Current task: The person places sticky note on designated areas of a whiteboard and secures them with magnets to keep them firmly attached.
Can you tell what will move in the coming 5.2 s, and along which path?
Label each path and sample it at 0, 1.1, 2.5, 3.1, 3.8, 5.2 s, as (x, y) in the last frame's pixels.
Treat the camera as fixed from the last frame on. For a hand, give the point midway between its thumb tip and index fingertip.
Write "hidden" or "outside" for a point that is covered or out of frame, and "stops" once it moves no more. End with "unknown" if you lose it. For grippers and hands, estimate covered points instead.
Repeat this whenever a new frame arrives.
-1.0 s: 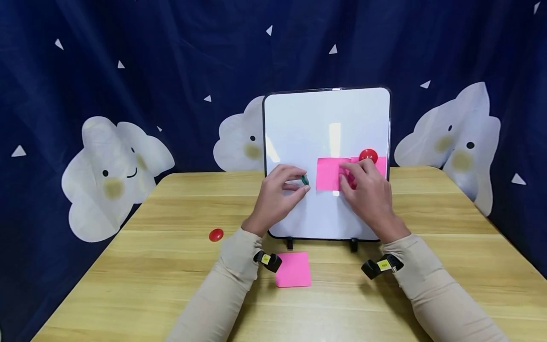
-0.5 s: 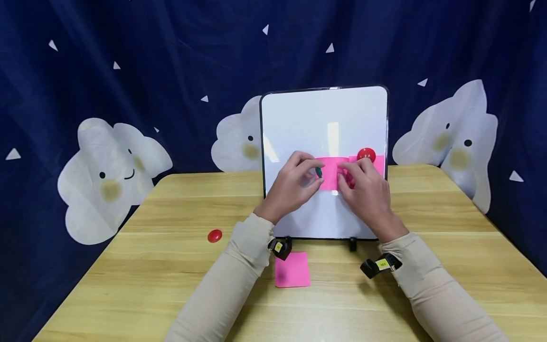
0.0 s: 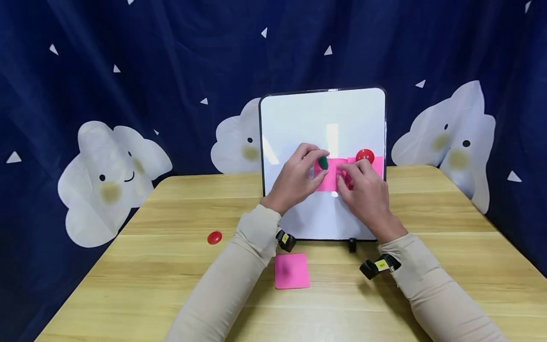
green round magnet: (323, 163) (333, 159) stops
left hand: (327, 164) (338, 160) (337, 161) (331, 165) (299, 192) (253, 222)
right hand: (338, 173) (338, 173) (338, 173) (338, 174) (327, 193) (293, 254)

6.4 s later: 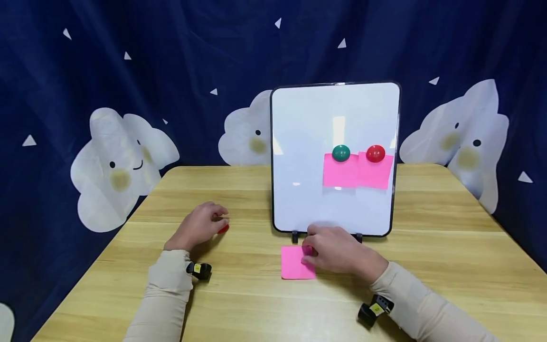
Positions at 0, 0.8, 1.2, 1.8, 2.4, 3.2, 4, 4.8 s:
red round magnet: (223, 228) (223, 224) (223, 224) (222, 223) (222, 224) (222, 222) (224, 219) (232, 216)
pink sticky note: (298, 262) (297, 262) (297, 262) (298, 261) (296, 262) (294, 261) (295, 252) (295, 246)
right hand: (304, 262) (302, 258) (302, 258) (301, 257) (300, 252) (300, 253) (299, 243) (299, 240)

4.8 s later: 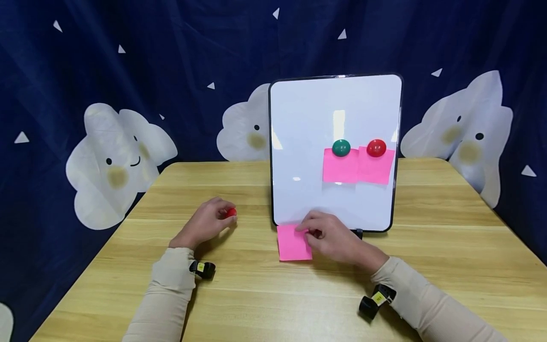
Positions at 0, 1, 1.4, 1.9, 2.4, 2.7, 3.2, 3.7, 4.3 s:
red round magnet: (231, 213) (239, 211) (240, 210) (240, 207) (244, 204) (246, 204) (252, 198) (260, 189) (270, 182)
pink sticky note: (295, 242) (301, 226) (305, 224) (307, 218) (309, 214) (308, 212) (310, 206) (312, 189) (312, 172)
left hand: (234, 215) (241, 213) (242, 213) (242, 208) (247, 206) (248, 206) (255, 200) (263, 189) (273, 183)
right hand: (299, 236) (308, 221) (311, 218) (315, 213) (318, 208) (317, 206) (319, 201) (323, 184) (323, 166)

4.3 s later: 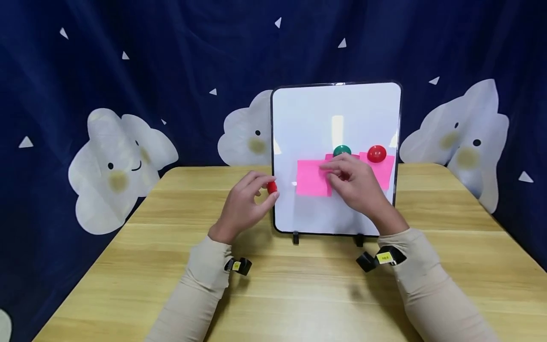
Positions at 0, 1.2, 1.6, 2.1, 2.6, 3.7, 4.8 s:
red round magnet: (272, 187) (285, 185) (287, 180) (290, 174) (294, 160) (308, 155) (307, 156)
pink sticky note: (314, 178) (309, 168) stops
left hand: (275, 188) (289, 185) (290, 180) (292, 174) (298, 159) (311, 154) (310, 158)
right hand: (324, 171) (315, 167) (311, 168) stops

